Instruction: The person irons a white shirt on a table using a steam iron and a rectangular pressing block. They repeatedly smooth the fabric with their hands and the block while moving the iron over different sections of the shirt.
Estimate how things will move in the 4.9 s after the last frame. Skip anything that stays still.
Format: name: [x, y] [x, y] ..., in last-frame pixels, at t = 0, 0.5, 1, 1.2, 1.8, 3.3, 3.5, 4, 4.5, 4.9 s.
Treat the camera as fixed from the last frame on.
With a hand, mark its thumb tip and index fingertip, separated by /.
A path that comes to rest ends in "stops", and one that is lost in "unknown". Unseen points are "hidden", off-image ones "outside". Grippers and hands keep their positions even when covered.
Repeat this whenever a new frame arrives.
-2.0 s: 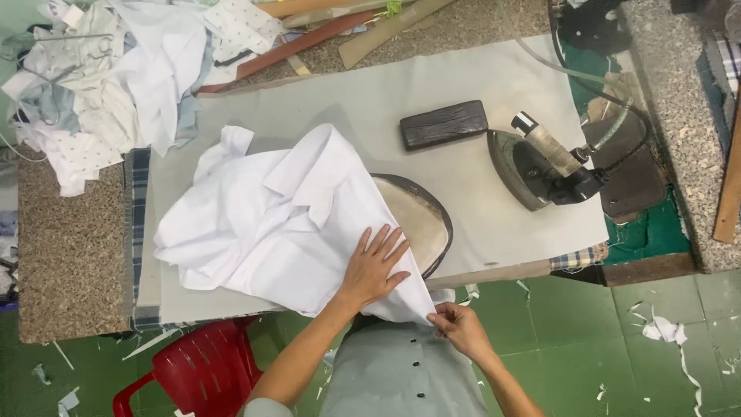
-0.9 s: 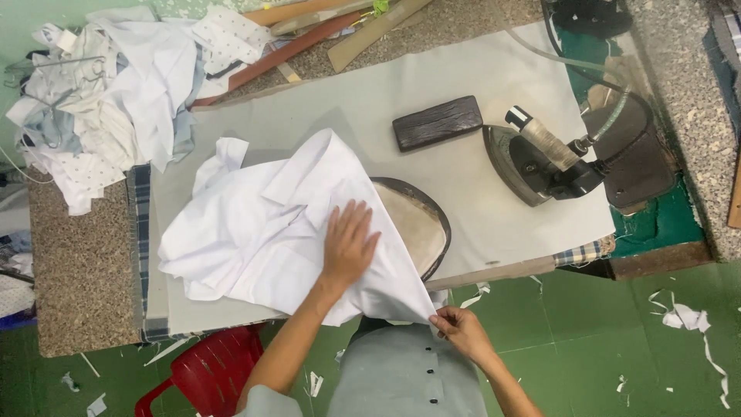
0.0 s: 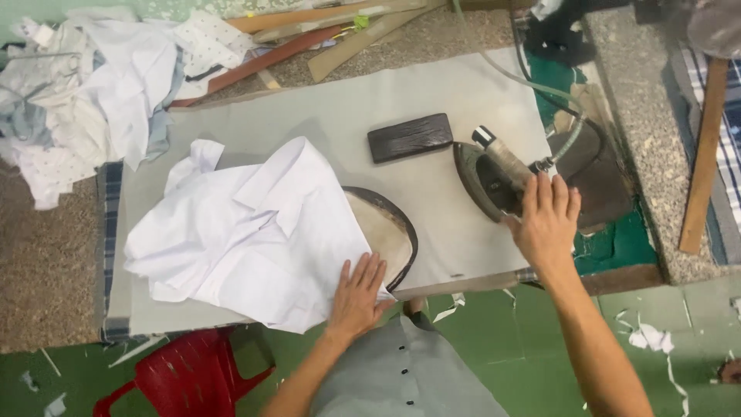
white collared shirt: [257, 235] [257, 235] [257, 235] [257, 235] [257, 235] [257, 235] [256, 236] [207, 242] [246, 222] [249, 222]
steam iron: [500, 180] [490, 181] [349, 237] [342, 216] [351, 217] [498, 197] stops
left hand: [398, 300]/[387, 264] [347, 326]/[327, 298] [335, 249]/[313, 217] [337, 246]/[312, 214] [336, 245]/[306, 217] [322, 170]/[290, 146] [327, 168]/[295, 147] [131, 176]/[76, 201] [306, 194]/[293, 168] [326, 230]/[317, 201]
right hand: [513, 218]/[531, 179] [479, 167]/[487, 160] [330, 221]/[356, 218] [327, 199]/[352, 202] [330, 206]/[352, 206] [445, 305]/[455, 311] [395, 315]/[403, 298] [376, 333]/[378, 331] [381, 295]/[384, 300] [385, 310]/[387, 306]

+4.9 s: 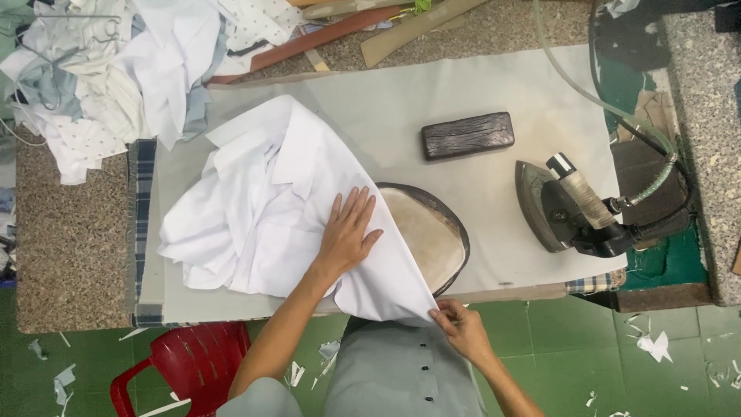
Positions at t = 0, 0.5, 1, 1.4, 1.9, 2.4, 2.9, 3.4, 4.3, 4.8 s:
steam iron: [567, 208] [567, 208] [567, 208] [563, 205] [438, 307] [405, 238] [425, 250] [566, 228] [571, 201] [565, 200]
dark rectangular pressing block: [468, 136] [468, 136] [468, 136] [468, 136] [468, 136] [468, 136] [468, 136] [466, 133] [350, 188] [365, 201]
left hand: [382, 230]/[373, 198] [400, 249]/[395, 214] [434, 319]/[426, 279] [436, 343]/[430, 306] [384, 249]/[390, 214] [365, 206]/[372, 177] [362, 199]/[372, 173] [476, 149]/[483, 117] [368, 201]/[356, 172] [383, 209]/[375, 182]
right hand: [432, 314]/[433, 309] [436, 313]/[436, 314] [576, 238]/[606, 210] [556, 188]/[562, 184] [432, 310]/[450, 278] [395, 234]/[421, 224] [412, 254]/[436, 244] [559, 217]/[576, 205] [597, 242]/[598, 187] [576, 222]/[589, 172]

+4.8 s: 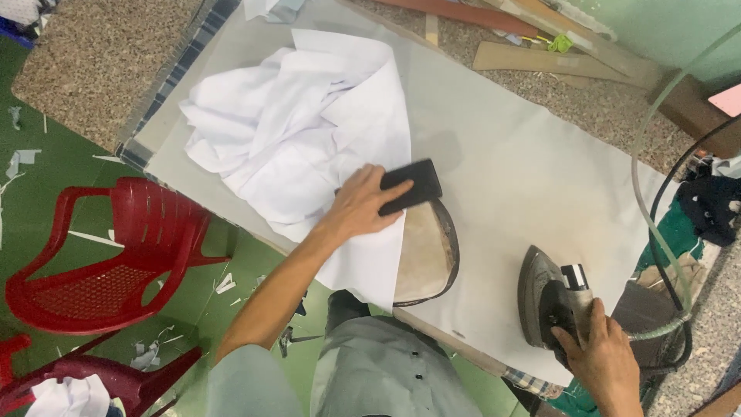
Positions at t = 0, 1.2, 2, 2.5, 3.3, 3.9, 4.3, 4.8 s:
dark rectangular pressing block: [391, 192] [506, 210] [506, 210] [506, 210] [506, 210] [506, 210] [510, 215] [425, 183]
left hand: [403, 210]/[413, 182] [452, 199]/[461, 185] [389, 202]/[409, 193] [368, 213]/[377, 185] [371, 256]/[360, 219] [385, 257]/[374, 217] [489, 228]/[522, 219] [432, 207]/[444, 172]
right hand: [556, 332]/[597, 299] [411, 333]/[417, 316] [382, 330]/[378, 335] [398, 318]/[399, 318] [378, 223]/[386, 197] [397, 233]/[410, 206] [546, 354]/[598, 348] [562, 303]/[569, 293]

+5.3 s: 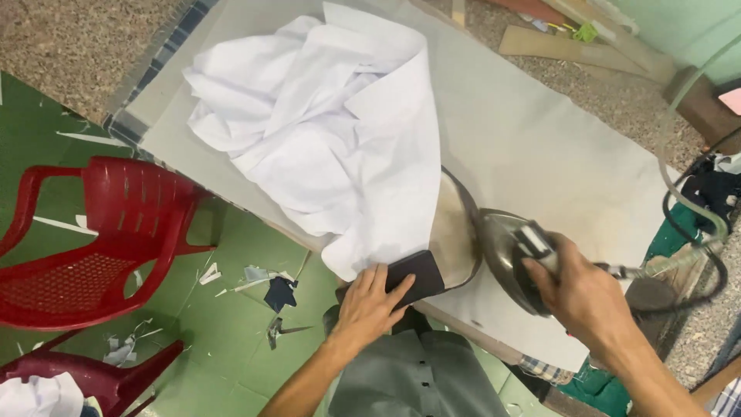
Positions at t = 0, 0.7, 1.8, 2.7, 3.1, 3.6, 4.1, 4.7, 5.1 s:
white collared shirt: [330, 133] [330, 133] [330, 133] [330, 133] [330, 133] [330, 133] [342, 131] [363, 132] [358, 136]
steam iron: [527, 264] [415, 212] [464, 228] [560, 299] [573, 291] [585, 285] stops
dark rectangular pressing block: [394, 284] [373, 290] [379, 295] [434, 214] [570, 203] [586, 193] stops
left hand: [404, 305]/[411, 275] [388, 301]/[385, 280] [391, 320]/[396, 287] [440, 237]/[464, 206] [564, 223]/[579, 194] [445, 136]/[452, 126] [426, 138]/[418, 140] [477, 116]/[479, 113] [371, 225]/[358, 240]
right hand: [531, 263]/[547, 237] [415, 220]/[430, 197] [455, 237]/[483, 225] [562, 295]/[584, 292] [571, 280]/[596, 279] [487, 311]/[510, 298] [401, 305]/[406, 323] [444, 296]/[439, 305] [443, 298]/[434, 303]

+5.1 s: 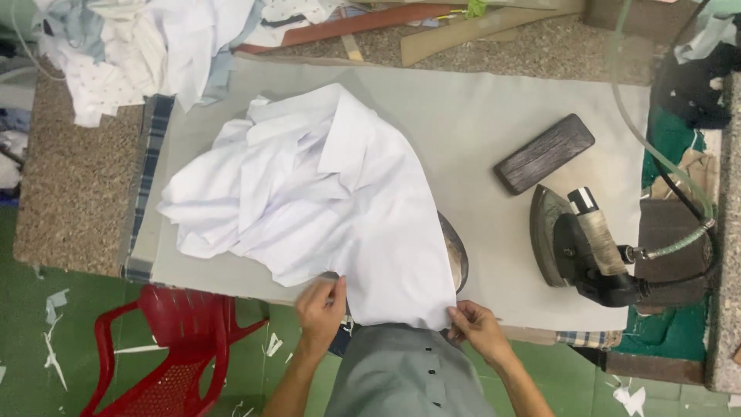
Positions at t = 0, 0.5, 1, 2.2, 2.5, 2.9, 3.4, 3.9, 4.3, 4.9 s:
steam iron: [581, 244] [581, 244] [581, 244] [581, 244] [581, 244] [581, 244] [583, 258] [580, 259] [502, 220] [410, 224]
dark rectangular pressing block: [544, 154] [544, 154] [544, 154] [544, 154] [544, 154] [550, 155] [516, 156] [412, 165] [406, 298] [399, 308]
left hand: [343, 279]/[339, 296] [347, 317]/[338, 312] [408, 245]/[401, 196] [403, 245]/[394, 194] [410, 232]/[401, 185] [555, 189]/[560, 154] [531, 182]/[542, 143] [421, 188]/[428, 157] [422, 316]/[424, 288] [407, 320]/[418, 294]
right hand: [451, 309]/[447, 316] [456, 320]/[453, 322] [415, 258]/[430, 227] [406, 241]/[418, 207] [451, 256]/[464, 228] [593, 285]/[611, 266] [618, 313]/[622, 282] [580, 254]/[584, 227] [489, 226]/[499, 197] [404, 233]/[400, 202]

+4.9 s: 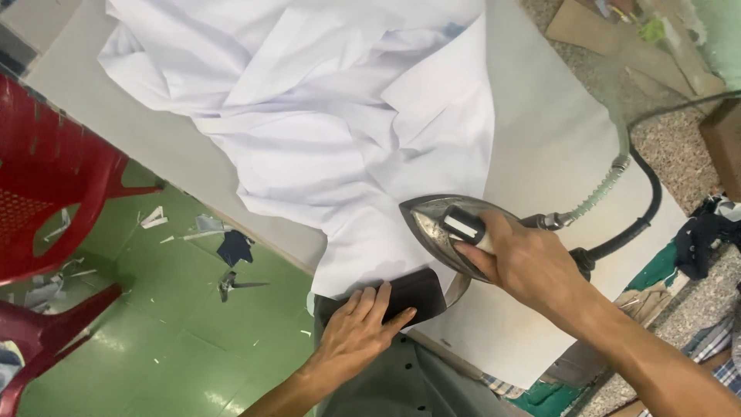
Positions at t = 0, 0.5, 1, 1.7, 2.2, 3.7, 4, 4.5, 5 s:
steam iron: [465, 237] [469, 233] [562, 339] [565, 340] [580, 353] [570, 344] [580, 345] [498, 273] [490, 261]
dark rectangular pressing block: [382, 307] [385, 302] [416, 227] [559, 237] [559, 237] [533, 202] [451, 245] [376, 296] [377, 297]
left hand: [381, 321]/[414, 305] [382, 329]/[409, 305] [411, 254]/[442, 232] [526, 184]/[546, 176] [471, 148]/[499, 132] [529, 239]/[573, 211] [456, 277]/[480, 252] [379, 325]/[404, 300] [379, 324]/[404, 298]
right hand: [462, 249]/[475, 209] [457, 248]/[494, 235] [570, 341]/[586, 335] [586, 341]/[608, 336] [437, 337]/[456, 317] [585, 342]/[581, 346] [592, 349]/[605, 323] [500, 280]/[519, 257] [492, 264]/[514, 246]

